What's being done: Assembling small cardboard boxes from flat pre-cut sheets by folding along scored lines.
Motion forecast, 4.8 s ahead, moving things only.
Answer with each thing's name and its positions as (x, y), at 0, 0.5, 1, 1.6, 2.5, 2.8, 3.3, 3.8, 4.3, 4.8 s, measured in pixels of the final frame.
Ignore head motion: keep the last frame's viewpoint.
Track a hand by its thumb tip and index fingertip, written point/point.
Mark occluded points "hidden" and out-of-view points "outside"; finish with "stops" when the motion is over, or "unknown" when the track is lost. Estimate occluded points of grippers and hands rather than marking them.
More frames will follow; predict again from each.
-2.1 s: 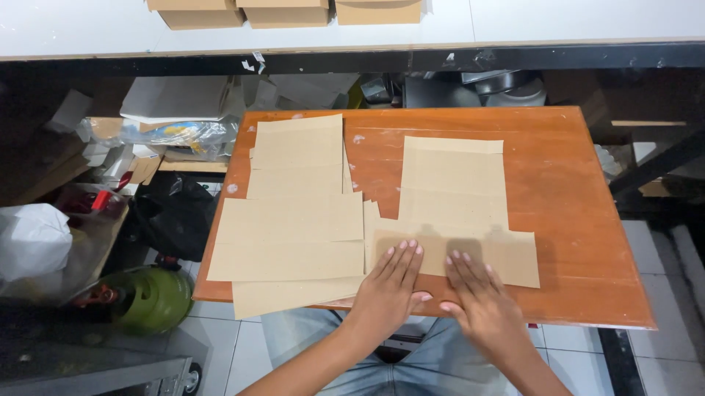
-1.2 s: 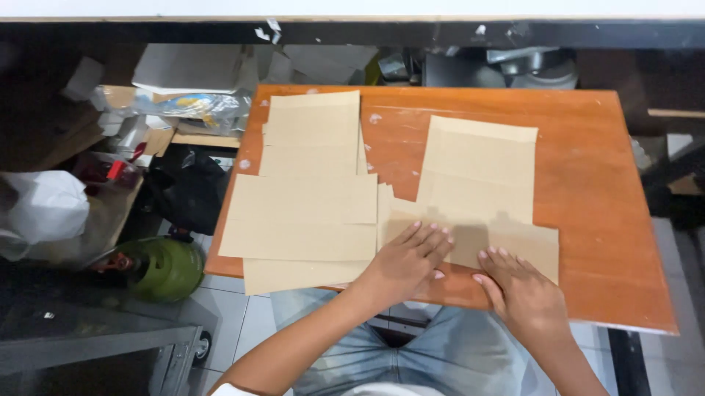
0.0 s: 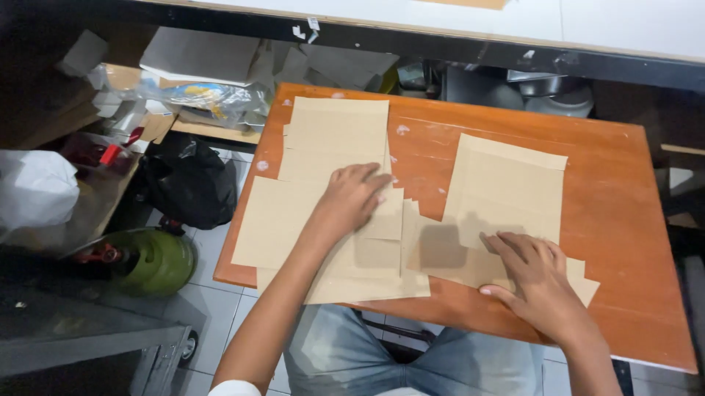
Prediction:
brown pre-cut cardboard box sheet: (499, 223) (507, 228) (508, 229) (508, 232) (519, 237) (515, 235) (514, 236) (508, 190) (502, 183) (498, 183)
left hand: (380, 198)/(389, 177) (483, 312)/(482, 262) (473, 327)/(468, 271) (458, 292)/(480, 249) (464, 252)/(452, 219) (510, 311)/(521, 272) (502, 314)/(501, 273) (503, 257)/(502, 215) (484, 250)/(474, 207) (455, 237)/(456, 210)
right hand: (483, 287)/(486, 240) (479, 298)/(476, 255) (503, 330)/(523, 292) (502, 319)/(508, 266) (547, 231)/(558, 211) (531, 239)/(536, 198) (492, 307)/(499, 261) (503, 257)/(499, 219) (493, 253)/(492, 217) (518, 252)/(515, 230)

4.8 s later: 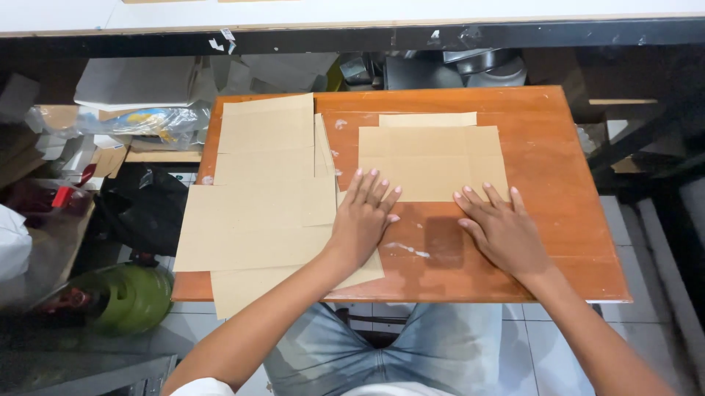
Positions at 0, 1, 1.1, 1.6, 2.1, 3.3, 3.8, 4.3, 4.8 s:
brown pre-cut cardboard box sheet: (431, 161) (430, 203) (430, 218) (430, 218) (428, 207) (430, 213) stops
left hand: (399, 218)/(398, 192) (382, 158)/(387, 144) (396, 182)/(398, 150) (382, 136)/(393, 121) (390, 141)/(389, 104) (412, 153)/(408, 100) (412, 146)/(399, 118) (404, 145)/(397, 119) (410, 149)/(397, 121)
right hand: (458, 221)/(456, 202) (445, 258)/(450, 231) (470, 292)/(444, 269) (445, 323)/(431, 250) (419, 124)/(412, 108) (413, 135)/(410, 115) (423, 137)/(422, 130) (402, 140)/(408, 125) (441, 140)/(453, 123)

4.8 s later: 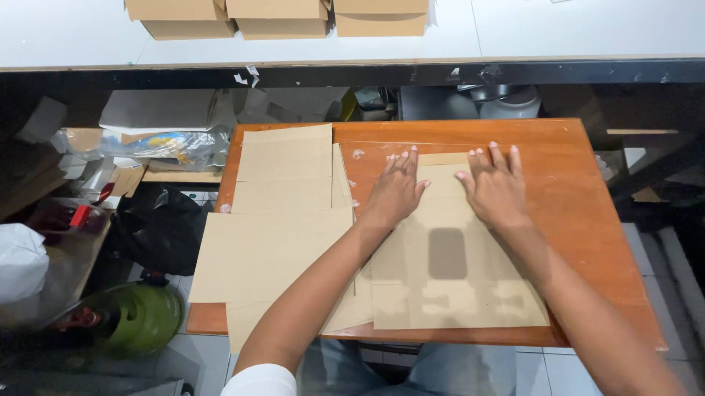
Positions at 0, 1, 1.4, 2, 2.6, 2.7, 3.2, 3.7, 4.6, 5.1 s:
brown pre-cut cardboard box sheet: (446, 246) (450, 235) (448, 253) (445, 256) (441, 256) (437, 258) (447, 256) (437, 254) (452, 258) (438, 233)
left hand: (428, 182)/(414, 153) (440, 248)/(443, 219) (431, 245)/(426, 228) (433, 227)/(423, 194) (430, 222)/(413, 189) (434, 226)/(413, 191) (469, 218)/(457, 188) (410, 216)/(401, 193) (424, 240)/(443, 218) (422, 208)/(431, 189)
right hand: (458, 173)/(470, 155) (443, 142)/(441, 142) (470, 224)/(454, 211) (432, 219)/(438, 196) (422, 217)/(425, 192) (437, 214)/(438, 194) (467, 213)/(466, 190) (467, 212)/(465, 190) (506, 225)/(510, 197) (500, 276)/(530, 252)

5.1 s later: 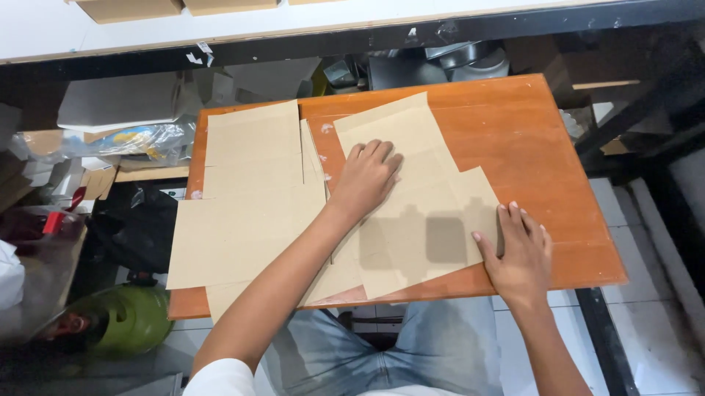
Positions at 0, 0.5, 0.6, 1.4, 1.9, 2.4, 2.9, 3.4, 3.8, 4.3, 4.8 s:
brown pre-cut cardboard box sheet: (413, 200) (416, 188) (414, 187) (417, 183) (410, 181) (410, 182) (411, 181) (412, 182) (412, 182) (412, 179) (409, 189)
left hand: (396, 177)/(402, 157) (418, 232)/(423, 197) (413, 235)/(432, 210) (449, 245)/(455, 216) (447, 244)/(453, 217) (449, 244)/(453, 215) (450, 247)/(455, 217) (448, 243)/(451, 216) (450, 245)/(453, 217) (449, 243)/(451, 216) (359, 290)/(368, 243)
right hand: (475, 235)/(503, 209) (487, 235)/(521, 202) (476, 236)/(486, 213) (477, 250)/(498, 243) (470, 228)/(492, 212) (475, 243)/(495, 233) (462, 218)/(490, 219) (462, 270)/(465, 240) (469, 252)/(469, 219) (468, 279)/(478, 248) (395, 284)/(390, 244)

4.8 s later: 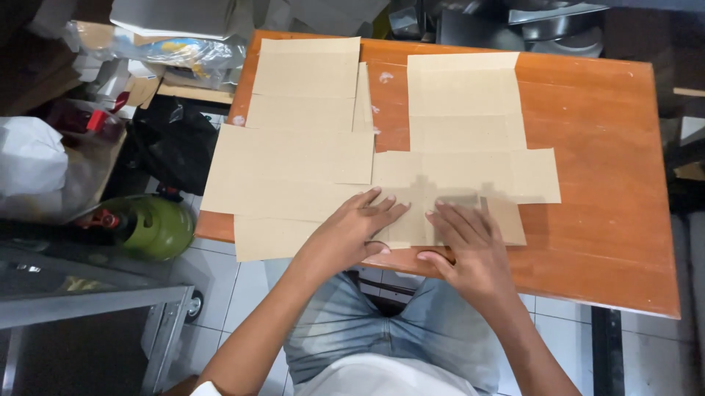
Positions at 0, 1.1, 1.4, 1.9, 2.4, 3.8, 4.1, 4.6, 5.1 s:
brown pre-cut cardboard box sheet: (465, 160) (483, 164) (485, 162) (485, 160) (483, 159) (486, 157) (487, 159) (490, 169) (490, 161)
left hand: (385, 252)/(405, 207) (437, 206)/(462, 188) (435, 225)/(465, 184) (448, 205)/(466, 185) (447, 205)/(464, 184) (445, 202)/(463, 174) (447, 207)/(463, 175) (416, 171)/(419, 135) (425, 161)/(411, 145)
right hand: (421, 256)/(427, 214) (446, 260)/(429, 239) (449, 256)/(433, 242) (423, 252)/(431, 236) (412, 265)/(429, 244) (435, 234)/(463, 246) (427, 236)/(445, 241) (437, 214)/(458, 222) (442, 210)/(463, 174)

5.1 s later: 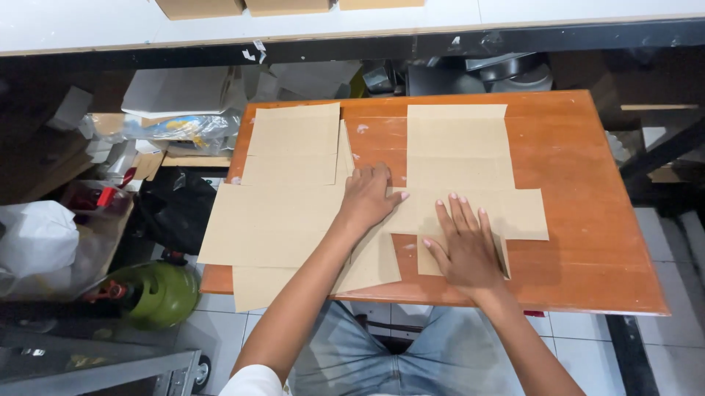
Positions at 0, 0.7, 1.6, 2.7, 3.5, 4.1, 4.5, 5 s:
left hand: (402, 197)/(389, 184) (422, 198)/(430, 171) (432, 207)/(437, 161) (421, 193)/(427, 158) (426, 276)/(420, 242) (431, 277)/(422, 244) (431, 279)/(423, 245) (465, 268)/(470, 210)
right hand: (425, 239)/(439, 204) (425, 242)/(443, 202) (423, 244)/(422, 234) (413, 240)/(416, 239) (408, 212)/(426, 217) (413, 201)/(433, 198) (416, 221)/(427, 192) (523, 213)/(538, 222)

